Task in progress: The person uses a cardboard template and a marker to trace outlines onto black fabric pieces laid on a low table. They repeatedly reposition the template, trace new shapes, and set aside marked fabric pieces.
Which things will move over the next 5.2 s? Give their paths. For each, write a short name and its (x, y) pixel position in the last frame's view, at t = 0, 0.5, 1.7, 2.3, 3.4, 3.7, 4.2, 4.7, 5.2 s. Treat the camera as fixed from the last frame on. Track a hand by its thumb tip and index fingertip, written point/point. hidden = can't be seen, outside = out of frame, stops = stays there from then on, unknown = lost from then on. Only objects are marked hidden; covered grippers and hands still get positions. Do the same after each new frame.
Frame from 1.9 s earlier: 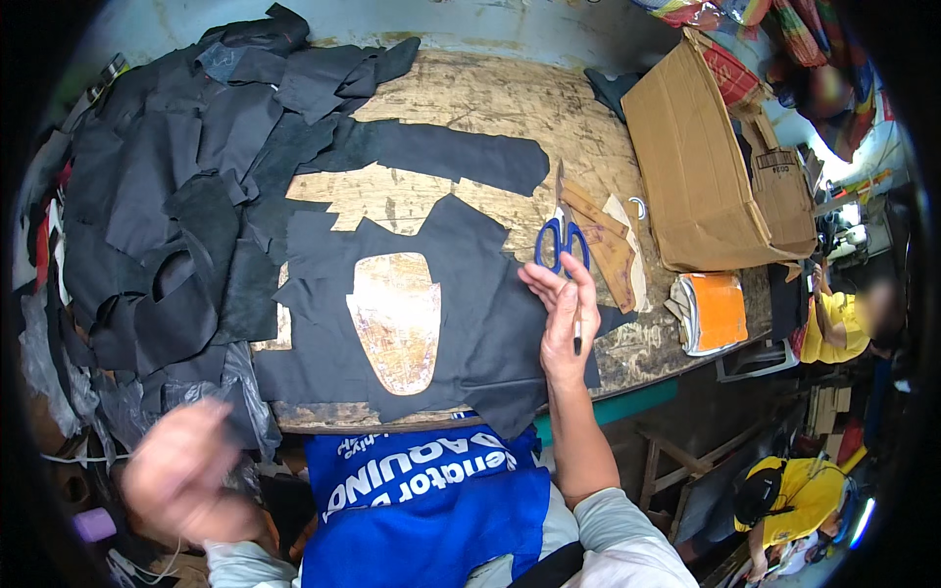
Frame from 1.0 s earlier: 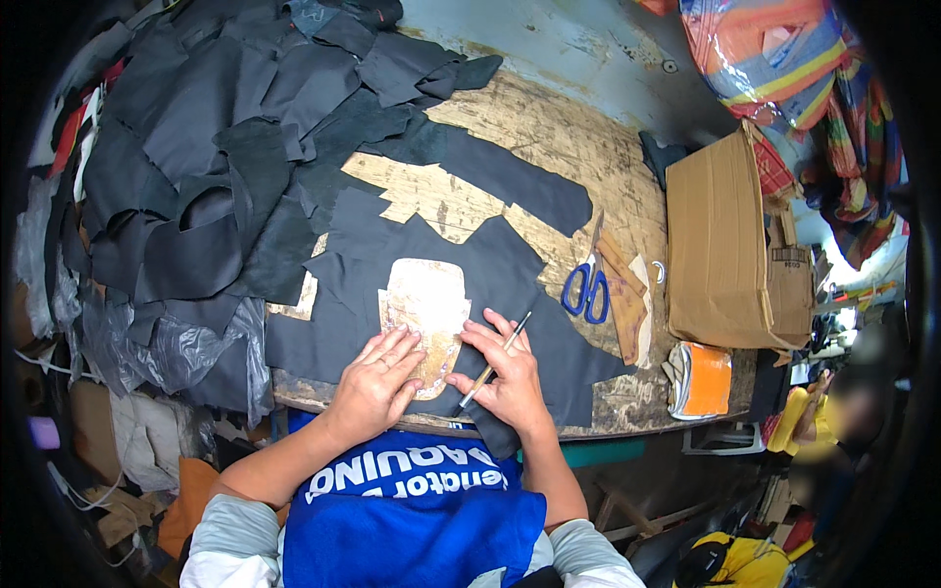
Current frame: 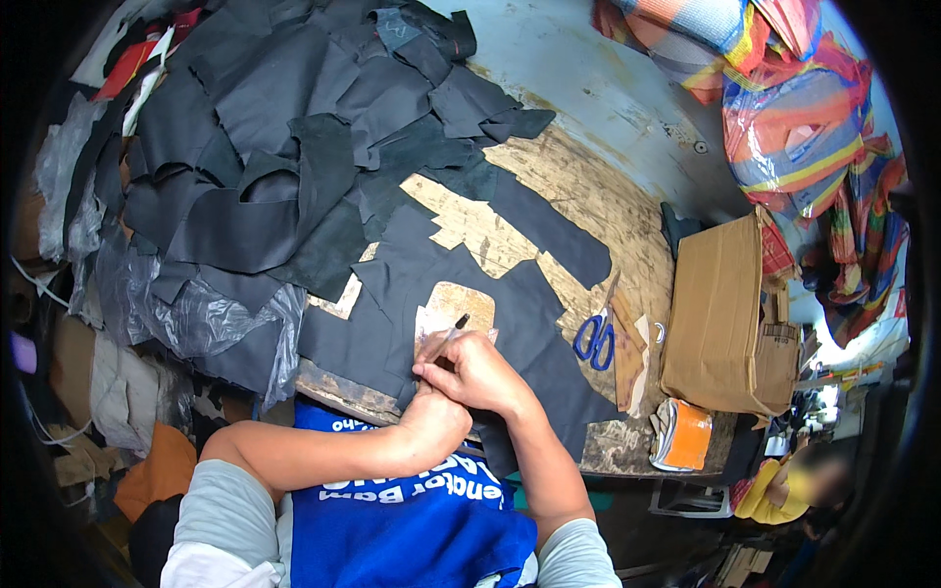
tongue-shaped cardboard template: (456, 316) (438, 316) (458, 343) (457, 345) (414, 319) (418, 314) (421, 324) (388, 333) (397, 315)
marking pen: (445, 340) (445, 288) (532, 343) (441, 420) (528, 325) (527, 325) (534, 332) (452, 359) (547, 393)
jagged black fabric piece: (500, 323) (500, 323) (500, 323) (500, 323) (500, 323) (500, 323) (500, 323) (500, 323) (470, 327)
left hand: (446, 433)/(441, 416) (448, 393)/(452, 367) (445, 375)/(466, 321) (440, 368)/(468, 317) (397, 307)/(389, 265) (394, 307)/(386, 267) (398, 316)/(409, 275) (366, 323)/(374, 281) (363, 313)/(362, 283)
right hand: (418, 370)/(423, 367) (421, 301)/(424, 303) (506, 326)/(502, 328) (450, 410)/(453, 402) (488, 308)/(491, 309) (490, 312)/(489, 311) (508, 307)/(510, 302) (448, 327)/(452, 306) (530, 374)/(567, 354)

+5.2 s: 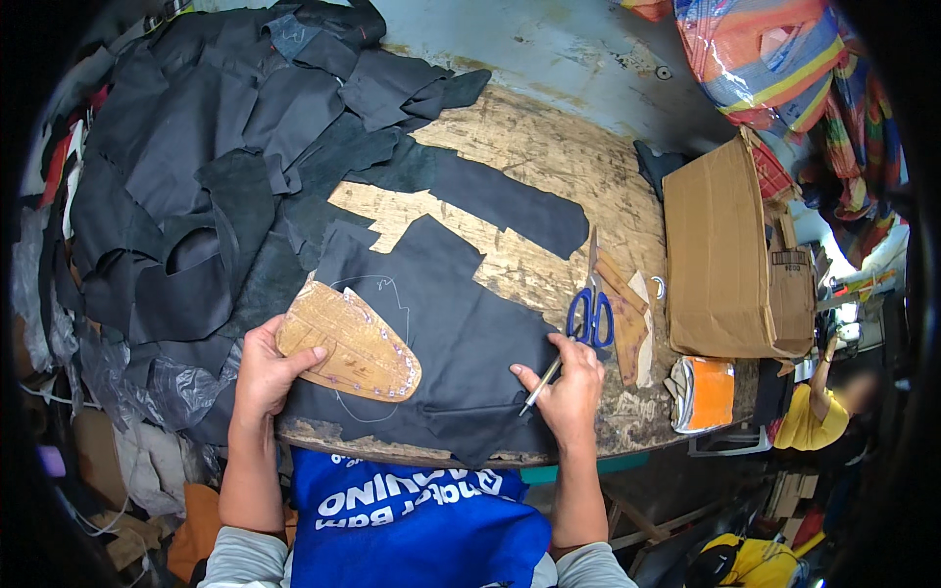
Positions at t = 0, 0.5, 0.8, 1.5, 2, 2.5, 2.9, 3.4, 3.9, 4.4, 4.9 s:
tongue-shaped cardboard template: (350, 345) (302, 325) (284, 318) (146, 266) (264, 238) (425, 366) (436, 376) (433, 369) (436, 368) (423, 350) (415, 347)
marking pen: (541, 385) (535, 371) (524, 363) (668, 384) (534, 402) (516, 436) (514, 431) (517, 431) (546, 451) (438, 368) (403, 333)
jagged black fabric piece: (434, 338) (411, 339) (403, 340) (326, 271) (410, 329) (392, 318) stops
left hand: (322, 347)/(315, 315) (267, 323)/(263, 291) (236, 316)/(231, 277) (83, 265)/(83, 198) (233, 239)/(232, 218) (389, 348)/(376, 306) (400, 376)/(388, 332) (454, 444)/(461, 404) (447, 435)/(459, 398) (462, 451)/(456, 418) (474, 446)/(469, 407)
right hand: (519, 367)/(555, 337) (524, 360)/(547, 324) (518, 358)/(521, 340) (608, 369)/(628, 324) (528, 382)/(538, 366) (472, 429)/(489, 415) (476, 423)/(500, 403) (486, 425)/(500, 410) (521, 402)/(519, 385) (400, 388)/(405, 383) (378, 358)/(389, 358)

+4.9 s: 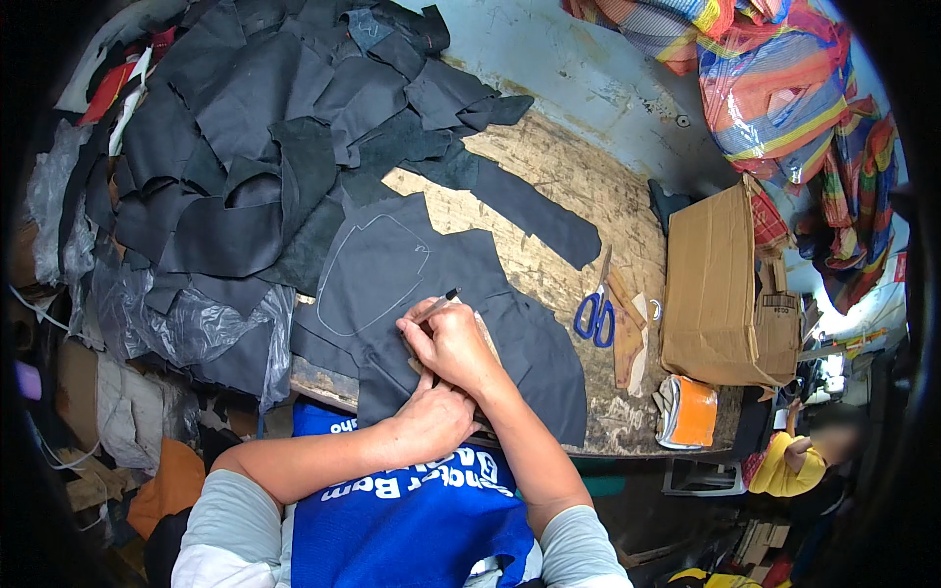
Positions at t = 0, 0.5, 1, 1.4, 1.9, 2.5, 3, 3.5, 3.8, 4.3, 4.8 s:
tongue-shaped cardboard template: (435, 326) (438, 338) (448, 341) (462, 360) (462, 356) (456, 346) (454, 344) (451, 345) (446, 356) (441, 382) (439, 380)
marking pen: (432, 307) (500, 280) (514, 308) (505, 436) (446, 379) (570, 416) (536, 420) (532, 390) (529, 323) (491, 306) (482, 349)
left hand: (476, 426)/(476, 390) (469, 405)/(481, 372) (460, 402)/(475, 369) (483, 363)/(482, 331) (497, 313)/(469, 344) (469, 403)/(474, 362) (464, 402)/(481, 366) (462, 403)/(481, 367) (458, 415)/(479, 380) (453, 446)/(477, 413) (451, 438)/(467, 393)
right hand: (406, 325)/(414, 329) (467, 282)/(468, 288) (486, 304)/(489, 306) (496, 409)/(502, 406) (430, 386)/(435, 378) (540, 399)/(533, 396) (498, 411)/(501, 410) (507, 392)/(508, 396) (489, 315)/(487, 318) (454, 305)/(454, 302) (466, 321)/(471, 309)

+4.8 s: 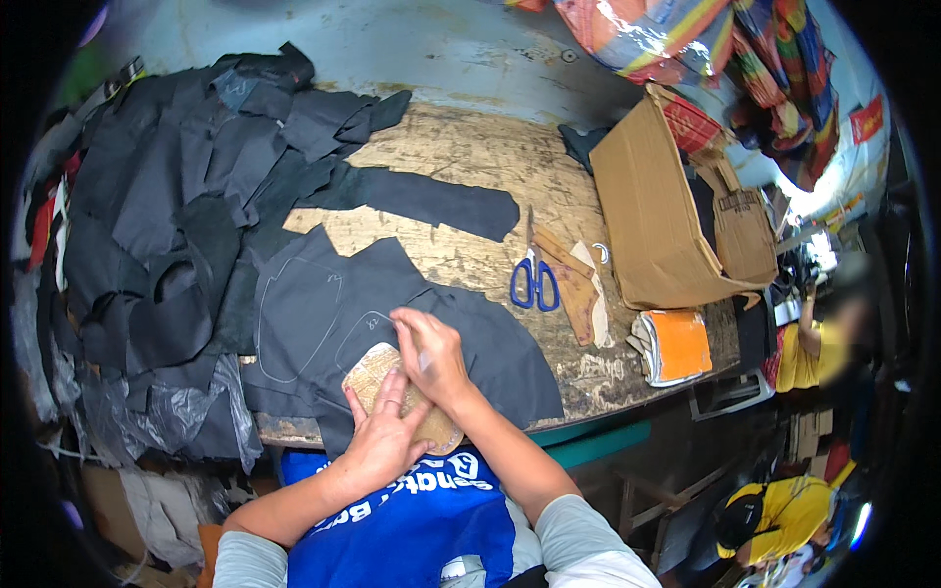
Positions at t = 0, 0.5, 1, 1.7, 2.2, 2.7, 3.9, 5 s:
tongue-shaped cardboard template: (397, 394) (462, 376) (687, 354) (674, 336) (643, 343) (664, 354) (647, 339) hidden
marking pen: (422, 353) (516, 413) (698, 386) (686, 366) (655, 381) (685, 375) hidden (633, 371)
jagged black fabric piece: (360, 316) (360, 316) (368, 334) (366, 331) (366, 332) (367, 331) (368, 330) (368, 289)
left hand: (428, 446)/(428, 398) (354, 379)/(338, 341) (296, 341)/(243, 295) (276, 320)/(263, 320) (276, 321)/(262, 319) (276, 322)/(261, 318) (278, 322)/(264, 315) (232, 291)/(265, 272)
right hand: (397, 331)/(398, 319) (501, 391)/(515, 377) (692, 366)/(708, 374) (674, 351)/(692, 355) (654, 364)/(662, 369) (673, 371)/(682, 371) (635, 367)/(648, 358) (577, 364)/(581, 331)

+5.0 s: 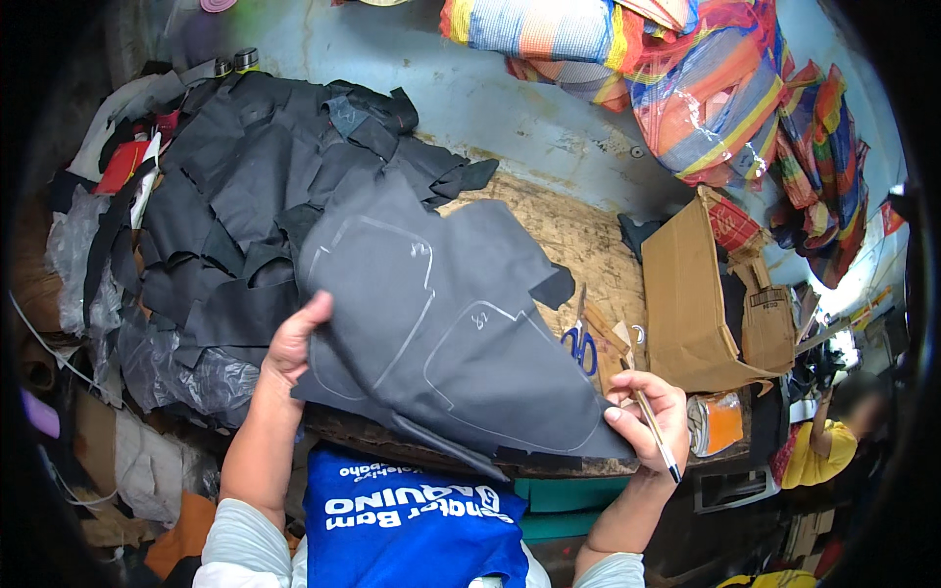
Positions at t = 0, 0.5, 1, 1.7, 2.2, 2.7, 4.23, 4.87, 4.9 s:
marking pen: (651, 422) (715, 427) (523, 534) (619, 394) (641, 335) (632, 289) (528, 435) (565, 349) (550, 366)
jagged black fabric piece: (441, 323) (480, 343) (437, 332) (459, 381) (463, 316) (468, 267) (432, 347) (532, 226) (532, 226)
left hand: (330, 291)/(361, 285) (326, 287)/(382, 285) (362, 325)/(437, 315) (305, 331)/(398, 311) (376, 353)/(395, 279) (383, 322)/(418, 233) (378, 302)/(388, 296) (453, 294)/(442, 270) (442, 313)/(432, 285)
right hand: (608, 410)/(615, 385) (675, 411)/(689, 389) (475, 495)/(482, 453) (576, 337)/(562, 311) (595, 289)/(585, 259) (588, 245)/(576, 218) (505, 432)/(515, 410) (556, 313)/(564, 311) (538, 337)/(550, 330)

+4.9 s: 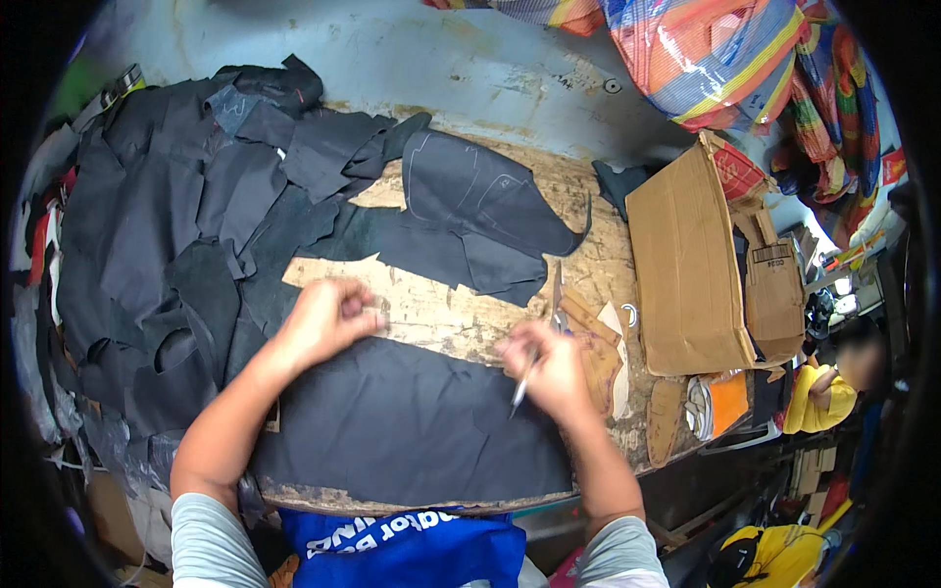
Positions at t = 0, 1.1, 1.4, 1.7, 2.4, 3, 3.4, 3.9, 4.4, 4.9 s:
marking pen: (523, 382) (499, 422) (421, 468) (422, 459) (532, 448) (620, 484) (599, 484) (448, 462) (620, 389) (630, 427)
rounded black fabric piece: (241, 191) (241, 191) (241, 191) (199, 206) (438, 398) (448, 434) (437, 440) (416, 428) (436, 412) (436, 412)
narrow curved cardboard template: (619, 357) (619, 357) (619, 357) (619, 357) (619, 357) (619, 357) (619, 357) (619, 357) (620, 345) (639, 352)
left hand: (380, 333)/(364, 295) (312, 275)/(303, 242) (256, 220)/(232, 184) (212, 156)/(209, 153) (391, 408)/(358, 366) (343, 492)/(347, 398) (335, 493)/(332, 400) (350, 446)/(358, 396) (377, 431)/(377, 390) (376, 432)/(378, 392)
right hand: (503, 348)/(520, 334) (460, 428)/(490, 403) (394, 491)/(405, 443) (392, 482)/(406, 431) (509, 417)/(521, 391) (562, 456)/(585, 390) (537, 458)/(572, 397) (446, 446)/(438, 430) (605, 383)/(637, 372) (639, 385)/(644, 389)

